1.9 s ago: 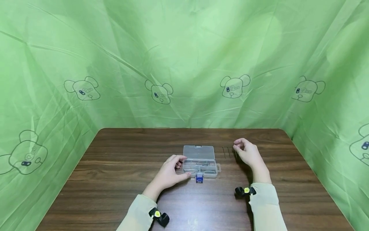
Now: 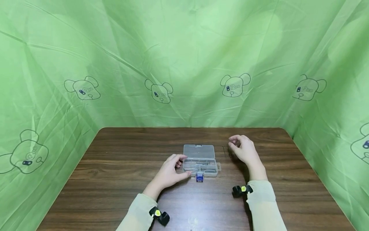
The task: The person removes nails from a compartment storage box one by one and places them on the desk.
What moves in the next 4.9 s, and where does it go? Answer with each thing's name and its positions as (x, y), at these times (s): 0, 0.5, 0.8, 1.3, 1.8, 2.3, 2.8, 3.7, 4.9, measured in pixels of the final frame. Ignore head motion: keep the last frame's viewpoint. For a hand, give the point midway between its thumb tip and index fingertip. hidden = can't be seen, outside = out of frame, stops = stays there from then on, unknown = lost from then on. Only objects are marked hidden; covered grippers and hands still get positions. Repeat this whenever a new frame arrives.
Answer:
right hand: (230, 142) (216, 140) (206, 145) (197, 153) (193, 157) (193, 160) (193, 161) (197, 165) (197, 166)

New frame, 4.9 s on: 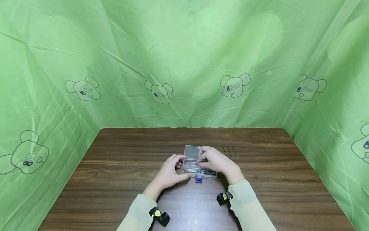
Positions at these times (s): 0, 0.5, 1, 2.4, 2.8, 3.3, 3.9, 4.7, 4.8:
thin metal nail: hidden hidden hidden hidden hidden (201, 163) (201, 159) (209, 148) (211, 147)
right hand: (197, 167) (198, 165) (198, 166) (199, 166) (200, 167) (200, 166) (201, 160) (210, 150) (212, 150)

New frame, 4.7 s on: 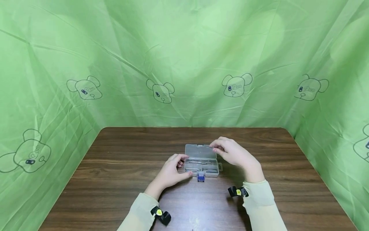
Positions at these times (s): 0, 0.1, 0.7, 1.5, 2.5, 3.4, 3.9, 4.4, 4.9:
thin metal nail: (211, 148) (212, 147) (229, 145) (249, 149) (241, 152) stops
right hand: (212, 150) (214, 149) (229, 147) (249, 148) (241, 153) (204, 157) (202, 165) stops

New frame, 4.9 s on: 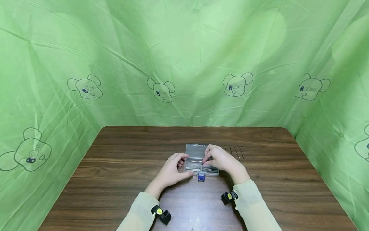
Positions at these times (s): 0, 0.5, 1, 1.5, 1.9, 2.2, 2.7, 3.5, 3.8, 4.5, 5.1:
thin metal nail: hidden hidden (204, 162) (205, 159) (207, 154) (209, 151) (218, 146) (243, 139) (250, 141) (249, 153) (247, 152)
right hand: (203, 166) (203, 166) (204, 165) (206, 161) (208, 156) (211, 153) (220, 147) (243, 139) (250, 140) (247, 147) (246, 147)

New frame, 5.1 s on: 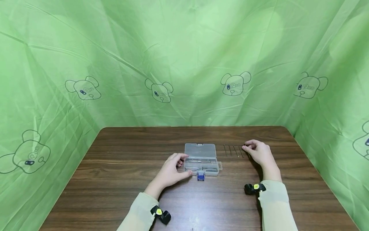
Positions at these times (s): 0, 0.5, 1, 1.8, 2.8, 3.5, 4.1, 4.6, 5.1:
right hand: (245, 146) (245, 147) (245, 146) (214, 140) (196, 163) (196, 165) stops

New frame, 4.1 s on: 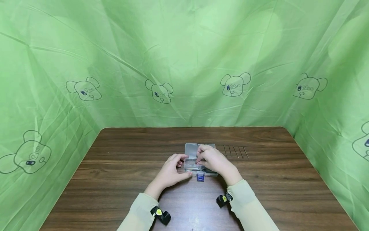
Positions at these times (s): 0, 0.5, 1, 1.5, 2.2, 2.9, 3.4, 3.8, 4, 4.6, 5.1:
thin metal nail: hidden hidden hidden hidden hidden hidden (201, 163) (203, 161) (205, 158) (241, 138) (255, 145)
right hand: (196, 166) (197, 165) (199, 166) (196, 166) (192, 166) (201, 167) (201, 166) (203, 163) (205, 159) (240, 138) (253, 141)

